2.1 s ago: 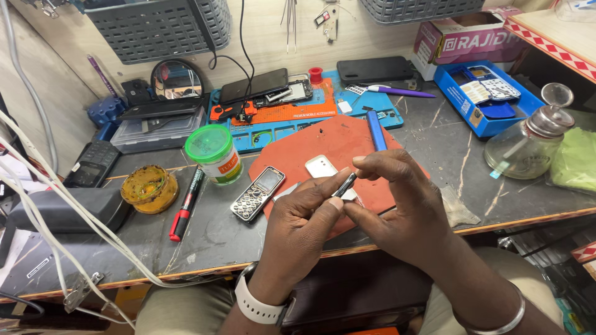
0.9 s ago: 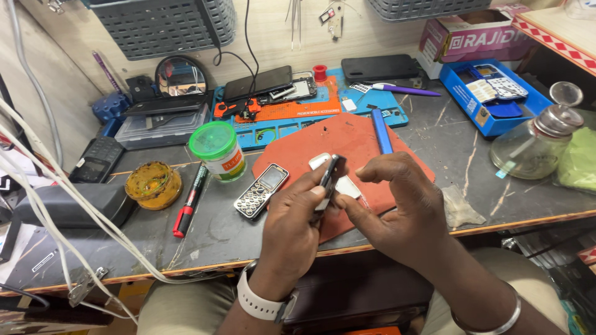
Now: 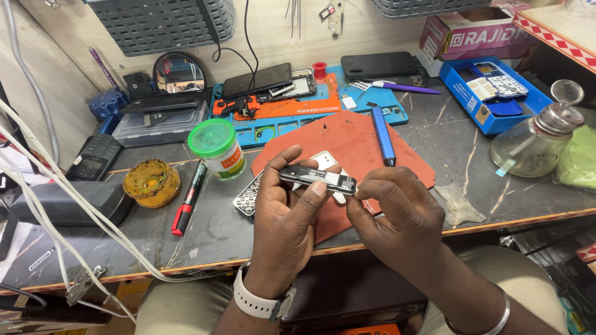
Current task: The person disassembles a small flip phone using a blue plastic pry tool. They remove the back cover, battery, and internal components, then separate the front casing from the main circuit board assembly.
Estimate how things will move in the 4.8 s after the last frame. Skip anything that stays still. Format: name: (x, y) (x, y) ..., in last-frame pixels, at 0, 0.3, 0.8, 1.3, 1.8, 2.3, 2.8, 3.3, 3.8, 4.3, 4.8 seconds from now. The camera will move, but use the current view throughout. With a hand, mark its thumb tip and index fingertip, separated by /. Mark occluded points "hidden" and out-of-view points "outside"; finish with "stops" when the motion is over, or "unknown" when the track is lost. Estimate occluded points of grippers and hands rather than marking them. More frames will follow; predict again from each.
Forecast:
small black phone body: (318, 180) (311, 179) (334, 185) (327, 185) (329, 185) (335, 191) (304, 176) (311, 180) (315, 181) (313, 181) (314, 176)
small grey phone battery: (315, 177) (315, 174) hidden hidden hidden (337, 188) (362, 156) (362, 162) (362, 167) stops
blue pen-shaped pry tool: (384, 137) (384, 137) (384, 137) (384, 137) (384, 137) (384, 137) (384, 137) (384, 137) (384, 137) (389, 134) (404, 102)
left hand: (320, 186)/(299, 148) (296, 178)/(313, 150) (321, 191)/(342, 172) (313, 191)/(333, 171) (316, 190)/(336, 171) (323, 196)/(343, 179) (288, 173)/(302, 150) (293, 172)/(301, 149) (301, 177)/(305, 151) (301, 175)/(301, 147) (317, 188)/(299, 142)
right hand: (350, 195)/(361, 193) (327, 233)/(347, 208) (337, 216)/(347, 188) (329, 218)/(344, 182) (335, 206)/(338, 188) (350, 199)/(352, 197) (378, 161)/(380, 151) (339, 210)/(342, 178) (333, 206)/(333, 175) (395, 160)/(407, 136) (422, 147)/(398, 135)

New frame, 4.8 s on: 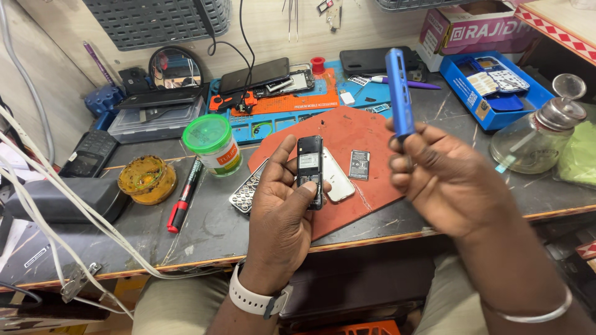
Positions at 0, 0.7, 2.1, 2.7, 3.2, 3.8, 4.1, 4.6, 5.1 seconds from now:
small black phone body: (310, 172) (322, 181) (320, 178) stops
blue pen-shaped pry tool: (401, 97) (426, 208) (423, 199) (391, 228) (418, 184) (416, 183) (414, 207) (419, 182) (415, 172)
left hand: (313, 184)/(295, 138) (316, 181)/(316, 147) (338, 198)/(326, 146) (335, 199)/(307, 144) (335, 194)/(315, 141) (336, 191)/(319, 143) (336, 190)/(310, 144) (335, 190)/(312, 142) (335, 189)/(315, 144)
right hand: (419, 142)/(395, 131) (357, 186)/(362, 163) (354, 188)/(352, 173) (340, 196)/(347, 177) (364, 179)/(356, 165) (361, 180)/(353, 165) (347, 189)/(349, 170) (357, 175)/(352, 162) (365, 170)/(355, 164)

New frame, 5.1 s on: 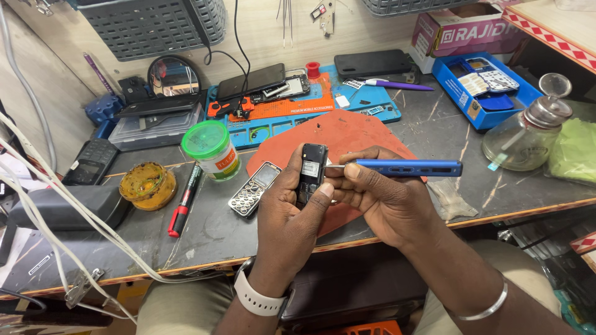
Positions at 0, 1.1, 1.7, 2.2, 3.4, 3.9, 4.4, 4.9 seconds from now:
small black phone body: (312, 175) (318, 180) (320, 183) (320, 180) (296, 176) stops
blue pen-shaped pry tool: (405, 168) (427, 202) (407, 206) (421, 166) (400, 208) (379, 233) (384, 211) (410, 206)
left hand: (329, 188)/(309, 144) (334, 184)/(311, 148) (336, 186)/(306, 148) (335, 184)/(318, 144) (283, 171)/(294, 160) (282, 169)/(291, 161) (280, 172)/(293, 167) (276, 169)/(289, 168)
right hand: (358, 169)/(348, 163) (356, 177)/(363, 161) (342, 181)/(353, 170) (372, 162)/(357, 158) (335, 208)/(334, 194) (324, 213)/(327, 201) (320, 216)/(319, 202) (340, 200)/(339, 181)

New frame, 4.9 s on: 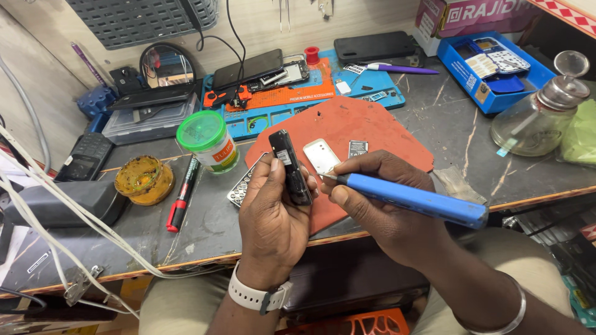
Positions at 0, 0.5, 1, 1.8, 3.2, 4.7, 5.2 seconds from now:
small black phone body: (290, 167) (304, 169) (305, 171) (312, 185) (307, 181) (324, 172) (309, 171)
blue pen-shaped pry tool: (413, 198) (440, 184) (439, 176) (419, 213) (413, 173) (432, 166) (415, 107)
left hand: (273, 162)/(286, 160) (298, 168)/(288, 133) (297, 167)/(302, 143) (301, 171)/(312, 148) (294, 167)/(306, 149) (329, 178)/(331, 151) (305, 165)/(311, 134)
right hand: (339, 194)/(339, 173) (369, 168)/(366, 146) (372, 154)/(379, 130) (345, 198)/(352, 167) (361, 168)/(352, 162) (372, 165)/(366, 155) (406, 139)/(425, 130)

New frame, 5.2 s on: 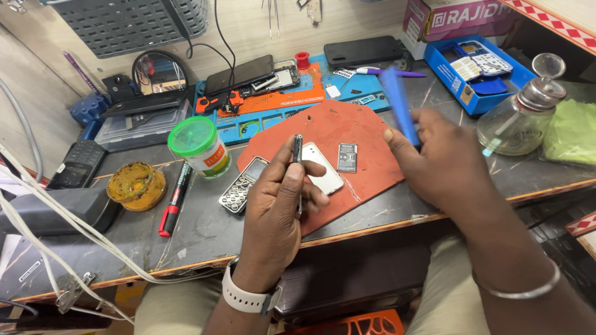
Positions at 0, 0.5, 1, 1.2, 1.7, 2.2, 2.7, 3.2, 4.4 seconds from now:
small black phone body: (298, 173) (284, 172) (290, 173) (291, 174) (298, 176) (296, 176) (328, 184) (309, 177) (292, 173)
blue pen-shaped pry tool: (399, 109) (381, 133) (381, 133) (381, 133) (381, 133) (381, 133) (381, 129) (388, 125) (382, 133)
left hand: (294, 167)/(300, 137) (275, 163)/(265, 128) (283, 164)/(277, 127) (286, 165)/(278, 127) (296, 168)/(286, 133) (292, 168)/(281, 133) (340, 198)/(315, 160) (323, 189)/(301, 156) (278, 169)/(299, 161)
right hand: (393, 140)/(411, 132) (314, 212)/(329, 173) (308, 204)/(304, 183) (312, 201)/(309, 180) (319, 196)/(322, 173) (321, 198)/(326, 167) (386, 147)/(394, 128) (394, 134)/(399, 116) (370, 149)/(378, 131)

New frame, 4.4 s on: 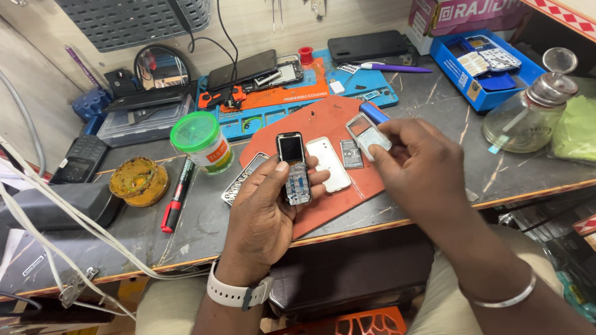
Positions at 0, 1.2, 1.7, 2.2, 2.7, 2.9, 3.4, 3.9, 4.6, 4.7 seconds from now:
small black phone body: (294, 168) (294, 190) (294, 190) (318, 175) (330, 182) (329, 181) (333, 188) (333, 189) (327, 183) (328, 183)
left hand: (280, 165)/(301, 157) (314, 190)/(318, 167) (312, 188)/(315, 165) (321, 190)/(322, 154) (330, 199)/(334, 167) (330, 198)/(334, 165) (333, 203)/(341, 170) (333, 202)/(342, 171) (330, 200)/(330, 163) (331, 199)/(331, 164)
right hand: (374, 146)/(382, 127) (324, 192)/(329, 188) (323, 206)/(324, 179) (330, 193)/(338, 148) (336, 191)/(349, 165) (336, 191)/(349, 155) (342, 194)/(362, 176) (349, 193)/(369, 182) (343, 200)/(349, 158) (342, 200)/(348, 158)

